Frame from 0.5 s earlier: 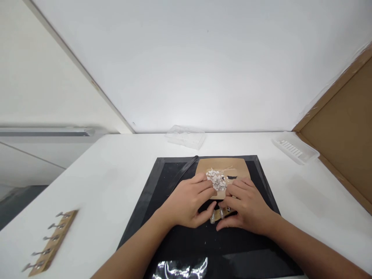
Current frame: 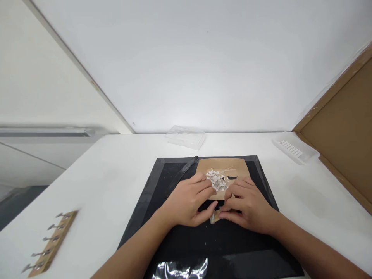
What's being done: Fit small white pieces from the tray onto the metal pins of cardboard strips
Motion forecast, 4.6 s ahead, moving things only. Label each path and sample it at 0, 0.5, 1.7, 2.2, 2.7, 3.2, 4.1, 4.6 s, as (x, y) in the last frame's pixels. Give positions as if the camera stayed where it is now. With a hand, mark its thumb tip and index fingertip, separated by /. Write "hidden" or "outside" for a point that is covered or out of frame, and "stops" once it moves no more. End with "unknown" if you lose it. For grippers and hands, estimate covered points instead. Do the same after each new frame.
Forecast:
left hand: (214, 201)/(215, 199) (216, 201)/(216, 196) (209, 187)/(214, 187) (197, 184)/(208, 188) (196, 180)/(201, 182) (154, 183)/(148, 177) (191, 171)/(189, 171) (191, 171)/(190, 168)
right hand: (219, 215)/(227, 211) (219, 216)/(225, 214) (240, 187)/(244, 194) (248, 174)/(240, 177) (255, 172)/(248, 174) (253, 174)/(246, 173) (276, 160)/(274, 150) (270, 163)/(272, 152)

